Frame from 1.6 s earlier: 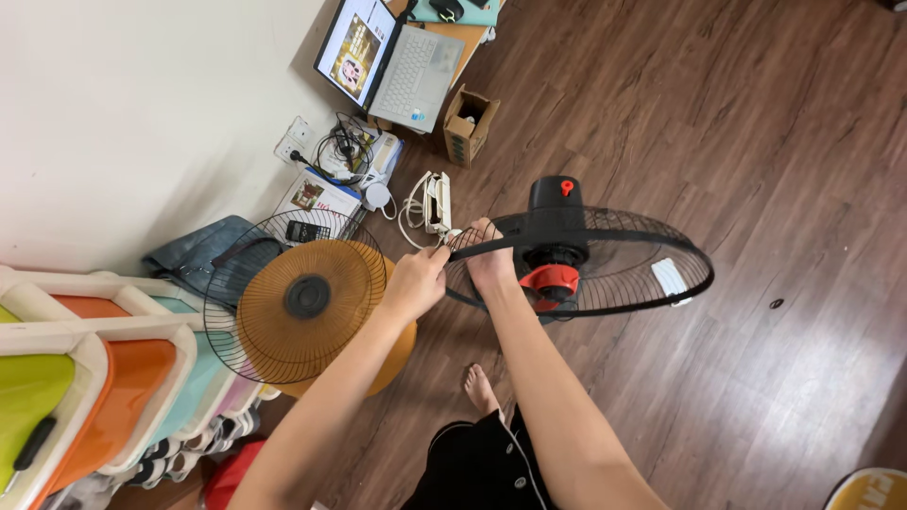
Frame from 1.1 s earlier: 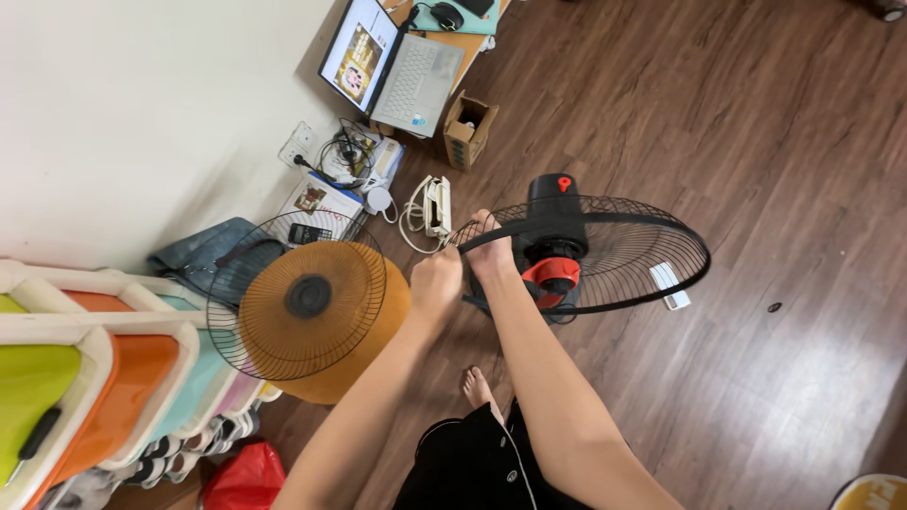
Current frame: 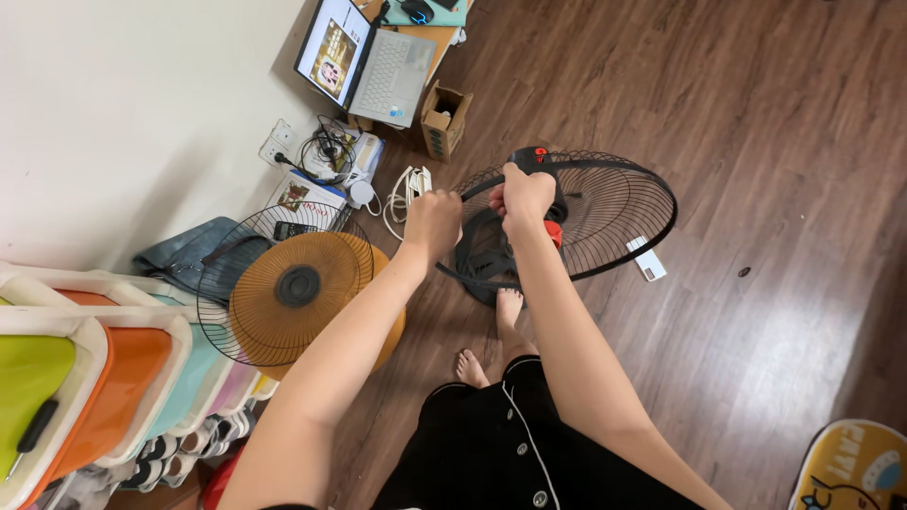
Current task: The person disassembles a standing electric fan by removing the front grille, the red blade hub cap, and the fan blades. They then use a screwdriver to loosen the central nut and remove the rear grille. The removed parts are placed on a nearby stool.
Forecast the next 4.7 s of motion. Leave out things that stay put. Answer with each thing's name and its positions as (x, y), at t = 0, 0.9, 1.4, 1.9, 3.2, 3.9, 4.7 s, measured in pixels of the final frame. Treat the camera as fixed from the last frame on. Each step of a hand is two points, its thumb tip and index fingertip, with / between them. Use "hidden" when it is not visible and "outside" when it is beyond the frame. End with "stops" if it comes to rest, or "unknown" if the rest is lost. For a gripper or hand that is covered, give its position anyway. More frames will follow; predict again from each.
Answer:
black plastic grille rim ring: (553, 224) (556, 251) (564, 234) (561, 238) (377, 355) (259, 319) (293, 300)
black wire front fan grille: (295, 286) (295, 286) (295, 286) (295, 286) (295, 286) (295, 286) (315, 309)
left hand: (449, 215)/(448, 212) (480, 216)/(472, 210) (472, 212)/(470, 189) (569, 189)/(573, 172) (339, 242)/(349, 227) (123, 400)/(104, 392) (286, 395)/(279, 386)
right hand: (508, 168)/(503, 188) (506, 194)/(505, 214) (540, 178)/(529, 201) (592, 176)/(594, 189) (479, 261)/(463, 239) (383, 235)/(380, 241) (372, 261)/(374, 252)

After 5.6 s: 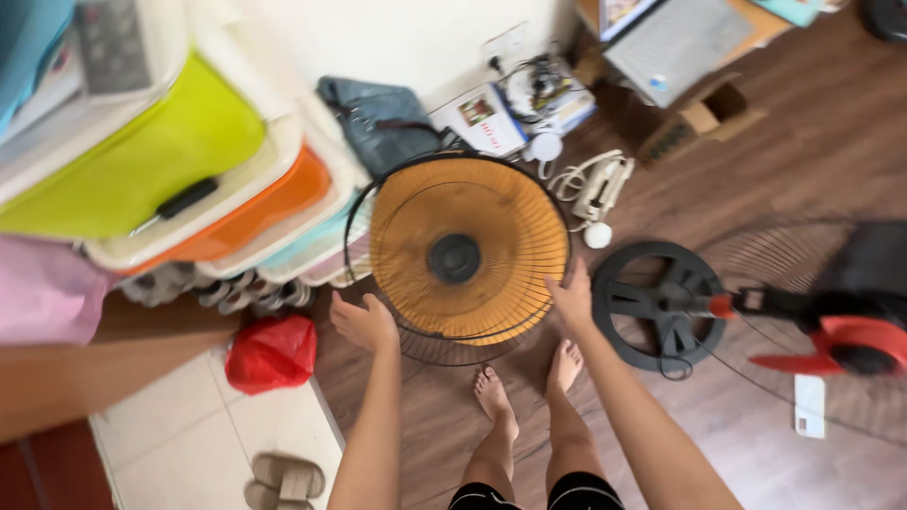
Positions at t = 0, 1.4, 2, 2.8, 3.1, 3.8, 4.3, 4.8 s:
black plastic grille rim ring: (458, 246) (411, 225) stops
black wire front fan grille: (453, 259) (437, 245) stops
black blade hub cap nut: (864, 360) (864, 360) (864, 360) (867, 382) (855, 379) (856, 383) (871, 374) (882, 378)
red fan blade hub: (855, 344) (843, 356) (850, 363) (835, 351) (836, 349) (837, 351) (843, 340) (865, 353)
left hand: (366, 296)/(333, 293) (839, 370)/(814, 347) (848, 361)/(833, 354) (895, 396)/(841, 387) (892, 393)/(839, 387) (880, 389)/(849, 399) (879, 396)/(840, 378) outside/(833, 335)
right hand: (545, 274)/(579, 252) outside outside/(884, 385) outside/(870, 360) outside/(858, 365) outside/(870, 375) outside/(863, 359) outside

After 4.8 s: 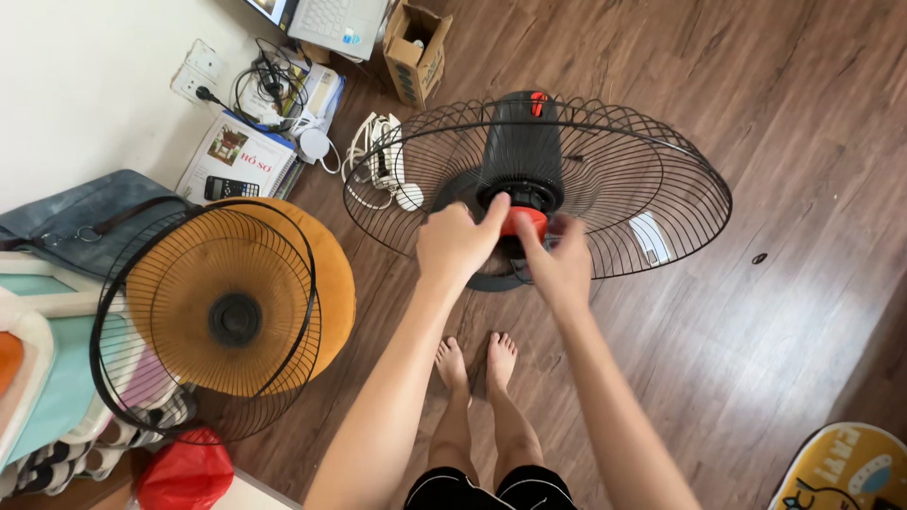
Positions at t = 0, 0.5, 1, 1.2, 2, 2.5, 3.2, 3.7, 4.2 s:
black blade hub cap nut: (517, 246) (535, 256) (541, 255) (544, 256) (545, 252) (538, 253) (540, 258) (529, 261) (526, 258)
red fan blade hub: (523, 222) (533, 239) (543, 235) (543, 230) (541, 226) (537, 230) (539, 237) (531, 237) (531, 235)
left hand: (505, 205)/(471, 234) (511, 214)/(494, 251) (546, 217)/(517, 256) (551, 227)/(518, 255) (539, 222)/(529, 252) (538, 228)/(523, 255) (532, 235)/(525, 258) (523, 236)/(521, 254) (523, 236)/(518, 247)
right hand: (528, 222)/(551, 233) (523, 251)/(541, 251) (540, 250)/(547, 260) (553, 250)/(547, 262) (567, 250)/(544, 253) (537, 247)/(550, 255) (543, 258)/(539, 268) (552, 263)/(523, 273) (539, 262)/(523, 269)

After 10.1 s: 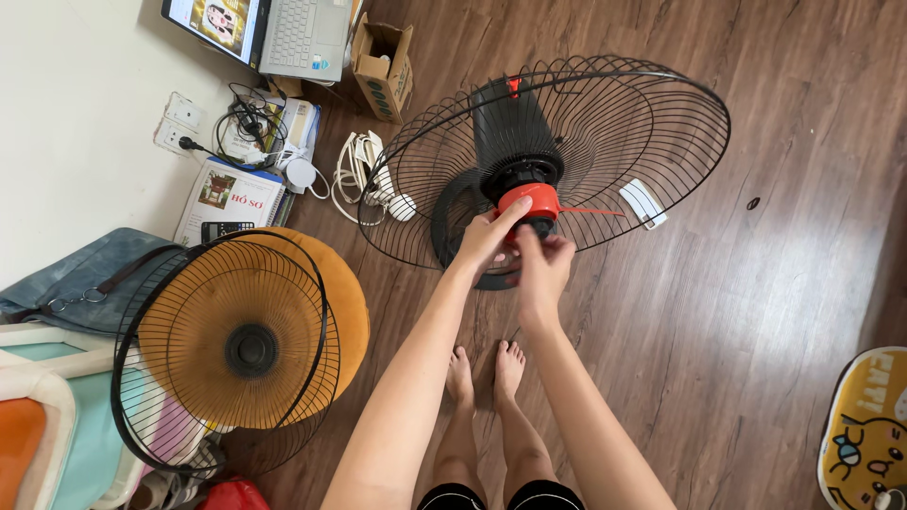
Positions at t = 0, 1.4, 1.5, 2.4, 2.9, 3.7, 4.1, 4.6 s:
black blade hub cap nut: (536, 227) (538, 229) (538, 228) (533, 234) (495, 272) hidden hidden hidden
left hand: (523, 202)/(524, 220) (524, 201)/(527, 217) (524, 202)/(526, 219) (525, 202)/(526, 220) (496, 242)/(499, 257) (536, 238)/(508, 207) (537, 236)/(510, 213) (323, 350)/(326, 345)
right hand: (537, 230)/(535, 240) (531, 229)/(536, 239) (538, 226)/(525, 242) (552, 229)/(523, 249) (512, 284)/(520, 282) (561, 217)/(563, 180) (567, 218)/(567, 188) (562, 232)/(568, 189)

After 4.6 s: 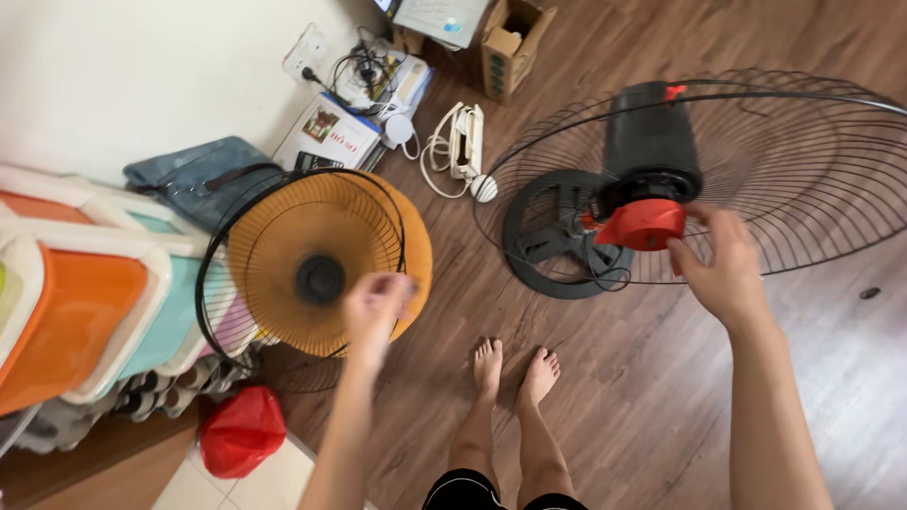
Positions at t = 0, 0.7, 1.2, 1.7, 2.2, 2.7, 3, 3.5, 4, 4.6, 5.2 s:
red fan blade hub: (646, 224) (646, 224) (646, 224) (640, 216) (629, 217) (634, 217) (632, 243) (544, 252) (293, 264) (346, 267) (305, 284)
left hand: (404, 280)/(403, 277) (356, 277)/(345, 259) (337, 258)/(332, 250) (622, 229)/(598, 194) (641, 223)/(624, 197) (633, 232)/(623, 199) (627, 255)/(621, 218) (517, 272)/(515, 234) (259, 274)/(273, 276) (327, 270)/(324, 272) (105, 316)/(102, 316)
right hand: (673, 241)/(697, 201) (355, 289)/(353, 265) (387, 260)/(383, 244) (671, 230)/(687, 212) (663, 228)/(674, 200) (658, 237)/(671, 204) (659, 262)/(675, 228) (557, 281)/(565, 226) (358, 273)/(363, 257) (351, 279)/(356, 267) (257, 279)/(258, 274)

